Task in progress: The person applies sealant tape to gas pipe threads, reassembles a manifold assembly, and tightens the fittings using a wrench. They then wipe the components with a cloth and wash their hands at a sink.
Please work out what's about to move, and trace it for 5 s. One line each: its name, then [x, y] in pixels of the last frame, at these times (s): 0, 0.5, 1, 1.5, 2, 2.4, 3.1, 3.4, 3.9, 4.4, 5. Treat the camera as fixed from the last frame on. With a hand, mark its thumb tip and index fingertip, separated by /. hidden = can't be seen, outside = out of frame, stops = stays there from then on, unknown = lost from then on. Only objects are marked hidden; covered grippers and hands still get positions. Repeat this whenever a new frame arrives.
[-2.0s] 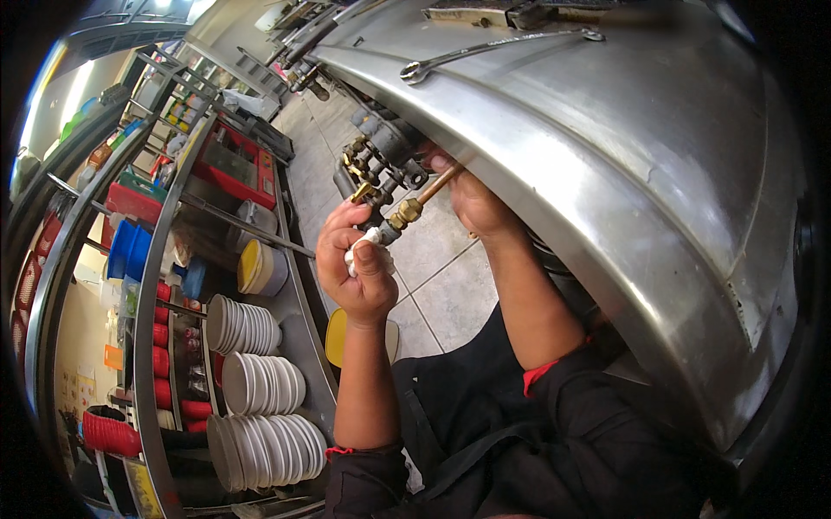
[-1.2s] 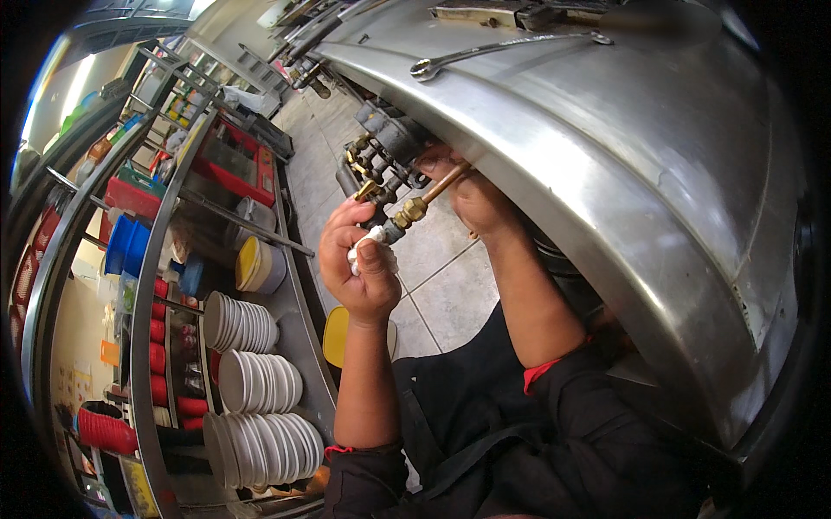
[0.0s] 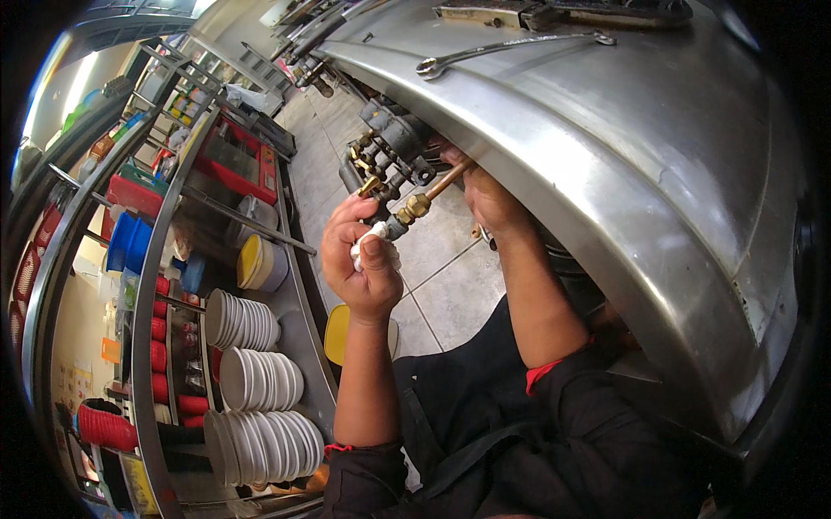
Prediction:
crumpled white cloth: [374, 247] [383, 267] [411, 270] [406, 281] [415, 285] [410, 283] [367, 245] stops
left hand: [374, 240]/[371, 227] [362, 262]/[370, 251] [397, 264]/[403, 244] [384, 264]/[389, 258] [401, 270]/[403, 266] [396, 268]/[396, 265] [368, 230]/[373, 216] [369, 231]/[372, 219] stops
right hand: [458, 152]/[454, 132] [460, 215]/[451, 209] [422, 259]/[418, 255] [431, 260]/[425, 257] [437, 246]/[431, 253] [438, 254]/[432, 258] [512, 133]/[467, 108] [491, 136]/[448, 118] [509, 132]/[479, 111] [526, 143]/[504, 120] [498, 148]/[482, 123]

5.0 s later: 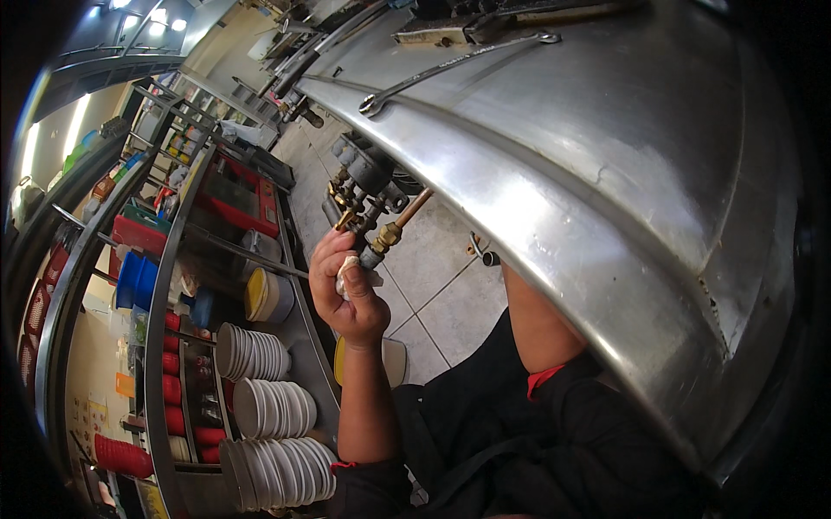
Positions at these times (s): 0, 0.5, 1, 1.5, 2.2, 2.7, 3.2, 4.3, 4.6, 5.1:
crumpled white cloth: [352, 272] [351, 273] [351, 273] [352, 273] [351, 272] [352, 272] [352, 271] [368, 338] [351, 347] [344, 335]
thin metal wire: hidden hidden hidden hidden hidden hidden hidden [365, 328] [359, 336] [367, 345]
left hand: [354, 264]/[353, 255] [352, 262]/[352, 254] [352, 262]/[353, 254] [353, 262]/[353, 253] [353, 261]/[354, 253] [352, 261]/[353, 253] [352, 262]/[352, 252] [360, 340]/[361, 316] [338, 339]/[352, 330] [342, 330]/[358, 326]
right hand: [472, 166]/[455, 143] [458, 170]/[447, 146] [452, 173]/[444, 147] unknown

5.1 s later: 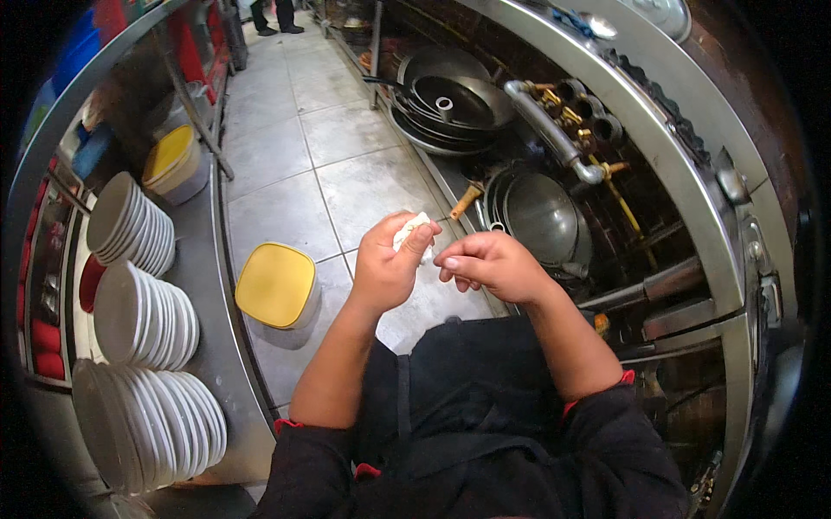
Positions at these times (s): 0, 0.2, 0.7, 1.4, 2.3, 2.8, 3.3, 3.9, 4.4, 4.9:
crumpled white cloth: [413, 235] [444, 223] [467, 169] [525, 142] stops
thin metal wire: [434, 258] [460, 247] hidden hidden hidden hidden hidden hidden hidden hidden
left hand: [429, 227]/[434, 232] [459, 218]/[461, 223] [488, 165]/[483, 165] [543, 140]/[537, 132] [546, 141]/[535, 133] [542, 140]/[533, 133] [546, 142]/[538, 134] stops
right hand: [451, 263]/[440, 265] [465, 254]/[463, 260] [564, 200]/[559, 203] [608, 143]/[589, 121] [609, 138]/[600, 120] [606, 138]/[596, 121] [604, 138]/[594, 121] [581, 137]/[576, 123] [568, 136]/[560, 127] [573, 140]/[565, 125]

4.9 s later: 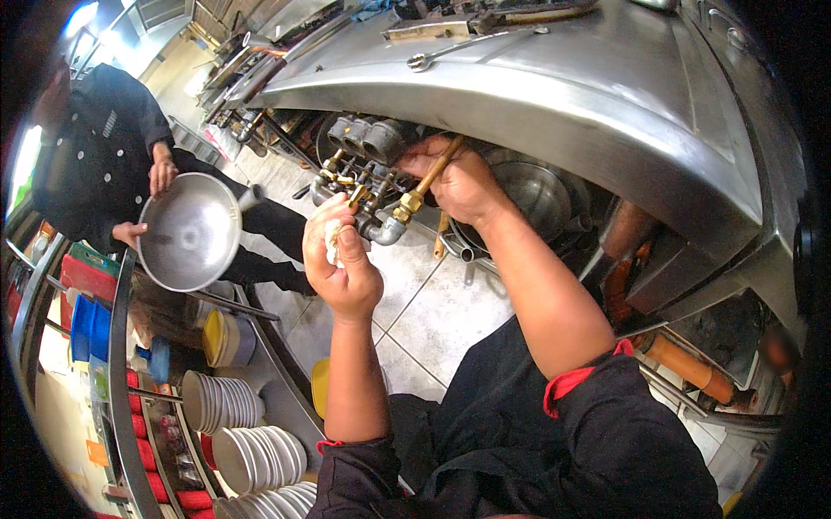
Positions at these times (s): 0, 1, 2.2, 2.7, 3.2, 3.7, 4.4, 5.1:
crumpled white cloth: [335, 241] [335, 241] [357, 268] [346, 273] [336, 226] [328, 237] stops
left hand: [347, 225]/[350, 219] [346, 224]/[346, 212] [356, 260]/[357, 242] [338, 260]/[352, 253] [347, 220]/[339, 203] [339, 227]/[334, 212] [336, 233]/[328, 216] [337, 233]/[328, 216]
right hand: [406, 160]/[391, 152] [414, 154]/[402, 147] [365, 251]/[359, 254] [409, 205]/[405, 204] [471, 131]/[437, 116] [443, 130]/[422, 122] [450, 114]/[427, 120] [451, 110]/[430, 127]

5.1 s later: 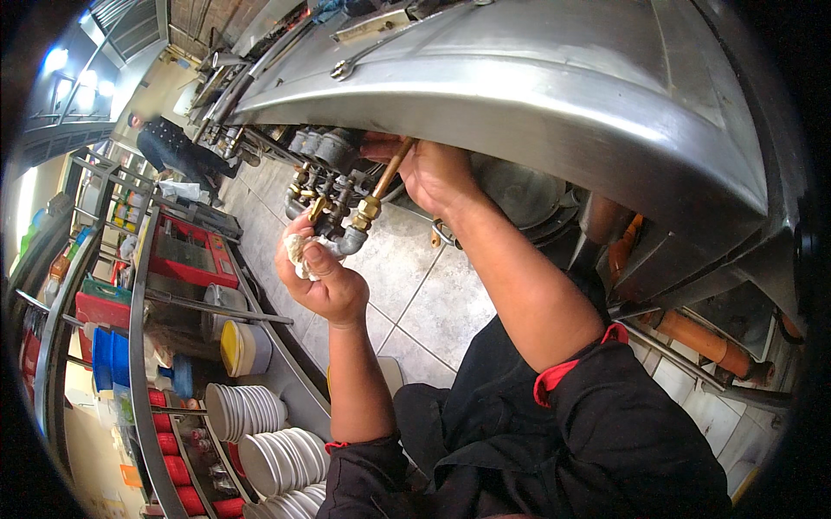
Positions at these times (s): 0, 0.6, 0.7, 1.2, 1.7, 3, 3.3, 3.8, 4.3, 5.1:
crumpled white cloth: [303, 254] [303, 254] [303, 254] [304, 255] [304, 255] [305, 254] [305, 255] [304, 254] [294, 268] [346, 309]
left hand: [309, 247]/[301, 230] [310, 247]/[298, 230] [310, 246]/[299, 230] [305, 249]/[302, 226] [305, 248]/[301, 226] [311, 247]/[304, 231] [311, 246]/[305, 230] [308, 249]/[301, 226] [303, 261]/[291, 246] [341, 305]/[341, 287]
right hand: [408, 104]/[389, 125] [410, 105]/[390, 122] [409, 105]/[389, 123] [408, 104]/[385, 118] [391, 124]/[375, 120] [362, 166]/[351, 158] [363, 162]/[351, 158] [367, 156]/[358, 142] [415, 124]/[404, 118] [348, 298]/[345, 295]

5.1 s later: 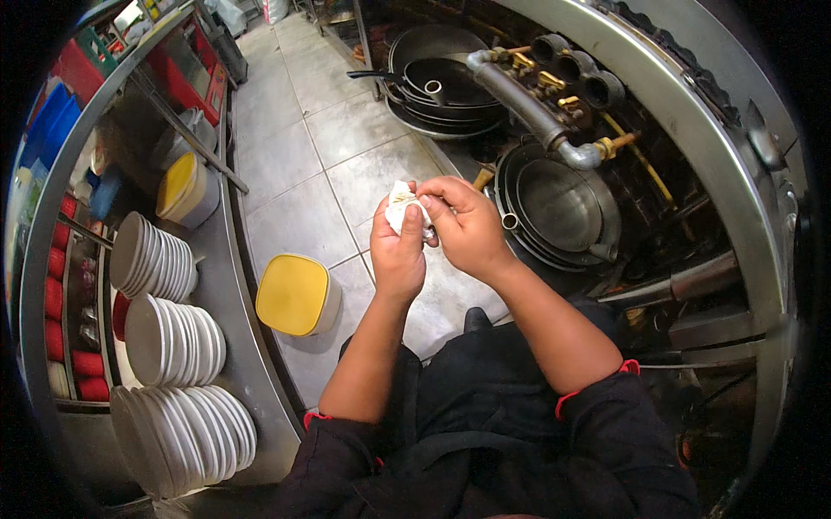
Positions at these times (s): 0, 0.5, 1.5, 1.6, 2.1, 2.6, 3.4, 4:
crumpled white cloth: [405, 210] [392, 220] [525, 124] [526, 125] [517, 136] stops
thin metal wire: [418, 196] [424, 228] [584, 166] [586, 165] [598, 161] [591, 161] [587, 159] [560, 127]
left hand: [409, 203]/[411, 184] [384, 205]/[394, 203] [538, 131]/[530, 106] [543, 129]/[531, 111] [533, 138]/[515, 118] [537, 141]/[513, 117] [531, 143]/[508, 119] [528, 141]/[514, 120]
right hand: [426, 199]/[420, 195] [430, 207]/[424, 203] [621, 144]/[601, 119] [618, 142]/[598, 118] [628, 147]/[606, 120] [625, 136]/[590, 103] [613, 131]/[583, 109] [554, 121]/[547, 106]

